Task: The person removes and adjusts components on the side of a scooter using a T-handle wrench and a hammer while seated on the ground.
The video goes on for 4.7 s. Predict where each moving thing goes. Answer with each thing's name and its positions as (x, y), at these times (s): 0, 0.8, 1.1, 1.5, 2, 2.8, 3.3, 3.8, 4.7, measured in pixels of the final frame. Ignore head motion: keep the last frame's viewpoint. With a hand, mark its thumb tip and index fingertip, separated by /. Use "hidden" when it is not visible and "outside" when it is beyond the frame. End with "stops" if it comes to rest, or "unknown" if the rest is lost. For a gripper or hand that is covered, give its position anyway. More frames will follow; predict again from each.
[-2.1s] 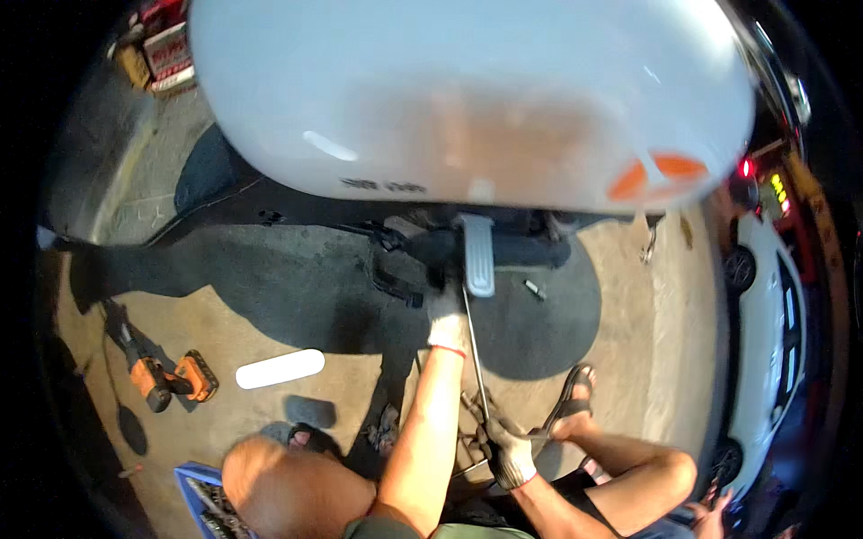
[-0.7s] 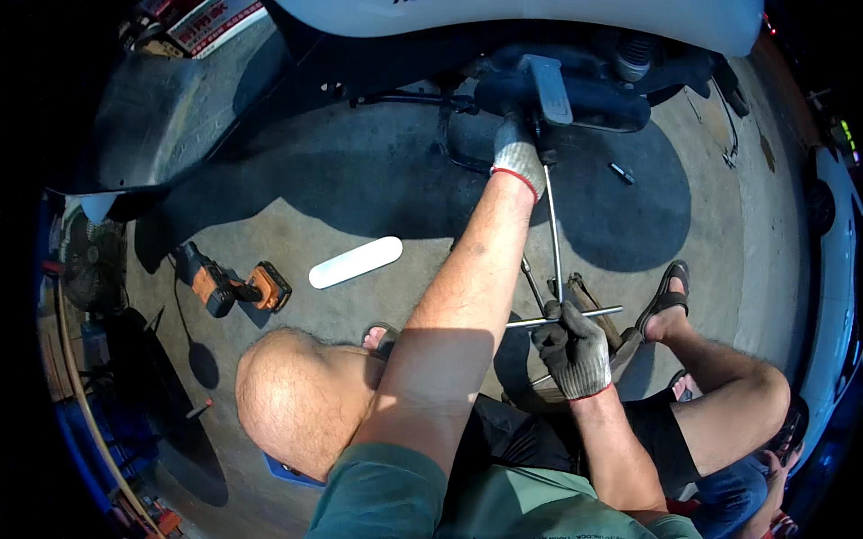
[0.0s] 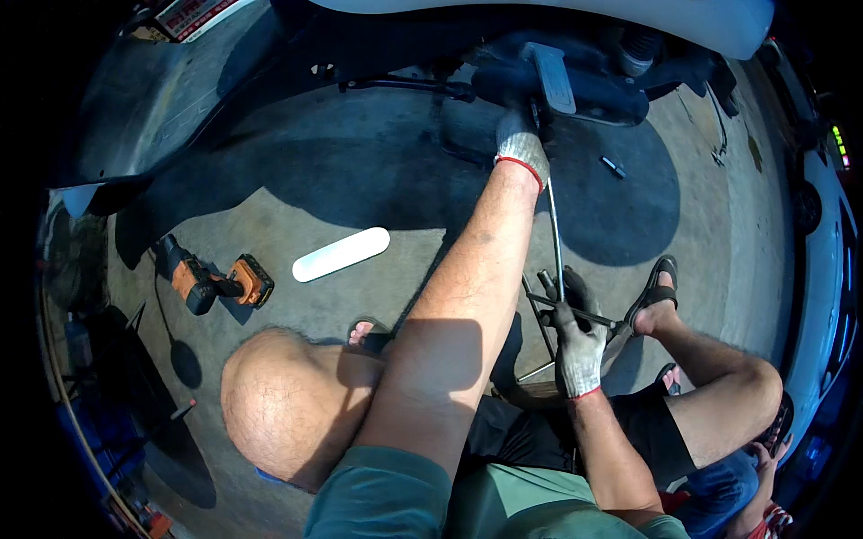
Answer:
long steel T-handle socket wrench: (557, 249) (560, 247) (555, 246) (563, 245) (562, 239) (561, 236) (553, 233) (547, 236) (524, 233)
left hand: (511, 85)/(544, 95) (507, 86)/(533, 96) (511, 88)/(534, 98) (513, 85)/(534, 93) (505, 81)/(527, 91) (506, 64)/(517, 71) (490, 55)/(495, 63) (498, 48)/(497, 57) (530, 56)/(529, 67)
right hand: (567, 301)/(568, 282) (567, 297)/(557, 284) (577, 291)/(550, 288) (560, 319)/(581, 285) (583, 293)/(564, 288) (573, 293)/(552, 289) (564, 290)/(544, 289) (552, 295)/(530, 290) (524, 285)/(509, 286)

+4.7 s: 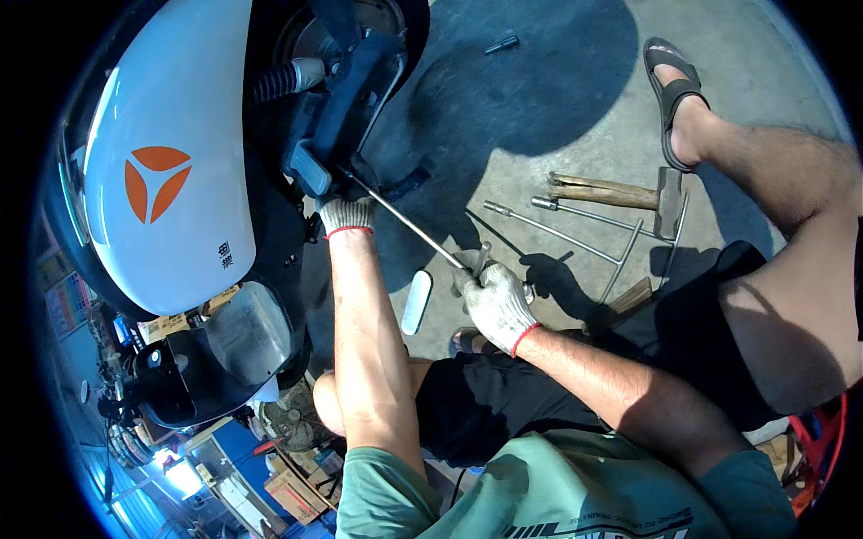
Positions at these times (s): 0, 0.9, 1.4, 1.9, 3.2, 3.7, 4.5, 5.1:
left hand: (308, 154)/(327, 141) (315, 167)/(328, 154) (301, 170)/(323, 149) (321, 174)/(328, 155) (298, 171)/(311, 148) (302, 172)/(312, 152) (301, 177)/(318, 168) (302, 176)/(314, 164)
right hand: (456, 271)/(460, 273) (457, 274)/(450, 279) (454, 273)/(442, 277) (448, 280)/(441, 281) (450, 272)/(445, 281) (454, 270)/(450, 278) (453, 272)/(452, 288) (460, 269)/(458, 276)

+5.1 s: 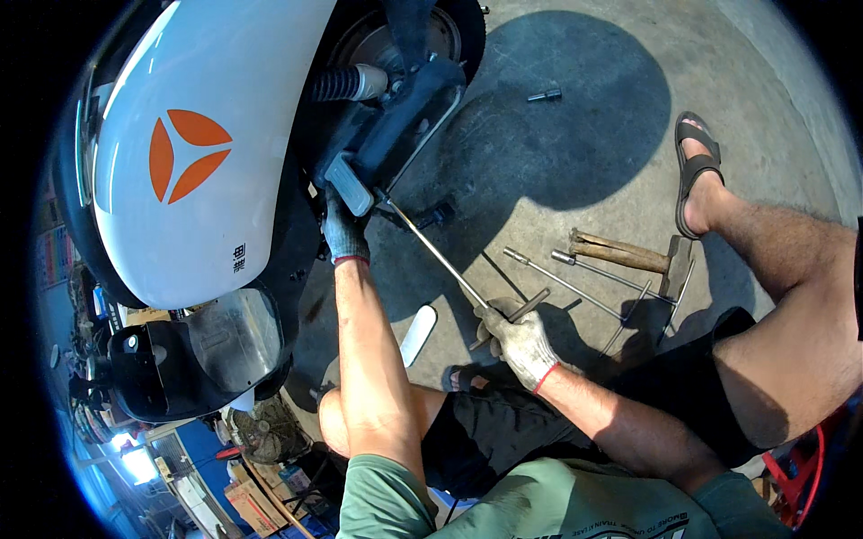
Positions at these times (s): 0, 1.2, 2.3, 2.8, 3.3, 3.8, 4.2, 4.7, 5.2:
long steel T-handle socket wrench: (448, 267) (446, 267) (451, 269) (454, 287) (458, 282) (460, 284) (441, 273) stops
left hand: (325, 191)/(338, 181) (326, 187)/(339, 170) (372, 194)/(391, 185) (384, 200)/(385, 211) (383, 196)/(387, 207) (386, 192)/(386, 207) (366, 199)/(375, 200) (322, 189)/(340, 169) (328, 188)/(346, 171)
right hand: (483, 314)/(478, 319) (482, 314)/(480, 321) (489, 308)/(480, 319) (496, 341)/(496, 309) (512, 325)/(535, 300) (511, 336)/(525, 301) (489, 311)/(473, 318) stops

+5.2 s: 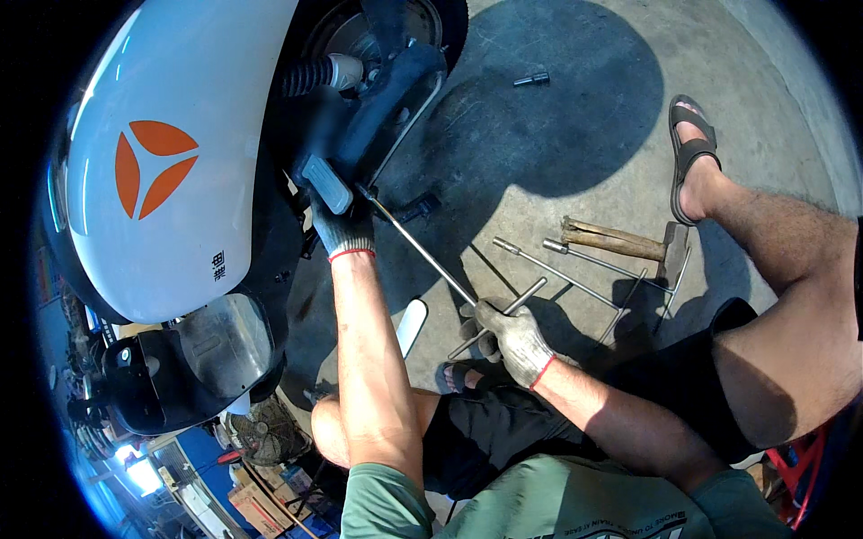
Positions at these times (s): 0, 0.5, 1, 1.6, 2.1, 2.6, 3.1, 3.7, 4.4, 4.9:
long steel T-handle socket wrench: (436, 265) (434, 265) (434, 261) (436, 257) (431, 270) (429, 255) (441, 253) (457, 245) (495, 219) (501, 219)
left hand: (310, 183)/(327, 164) (314, 184)/(325, 163) (315, 191)/(326, 171) (308, 180)/(324, 160) (311, 191)/(323, 166) (322, 191)/(342, 174) (334, 192)/(345, 175) (345, 174)/(368, 161) (372, 170)/(369, 161) (367, 178)/(381, 162)
right hand: (478, 305)/(465, 313) (469, 310)/(462, 312) (474, 314)/(467, 309) (477, 317)/(471, 309) (476, 320)/(470, 313) (476, 313)/(471, 306) (484, 309)/(478, 310) (491, 300)/(483, 305) (527, 287)/(527, 286) (532, 287)/(531, 289)

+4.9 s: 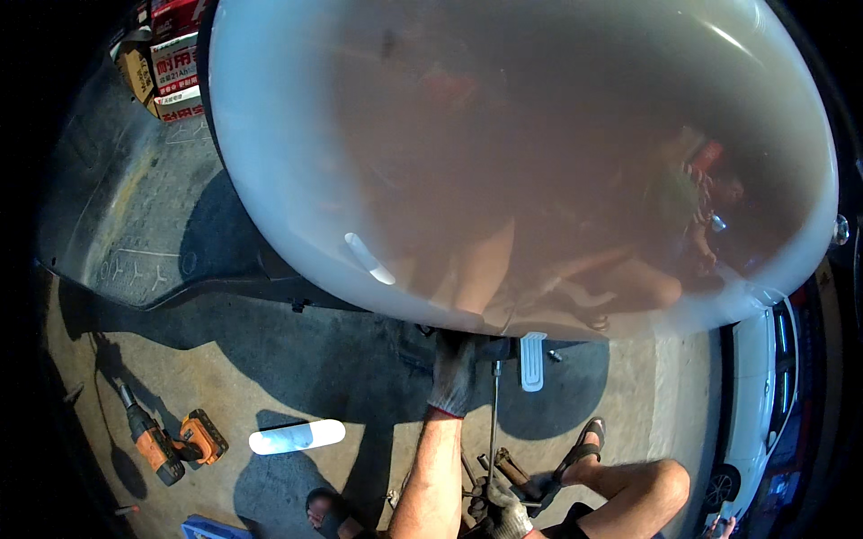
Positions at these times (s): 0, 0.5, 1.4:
left hand: (475, 331)/(476, 321) (480, 334)/(479, 316) (477, 351)/(467, 339)
right hand: (490, 488)/(484, 488) (493, 485)/(488, 478) (494, 477)/(489, 467)

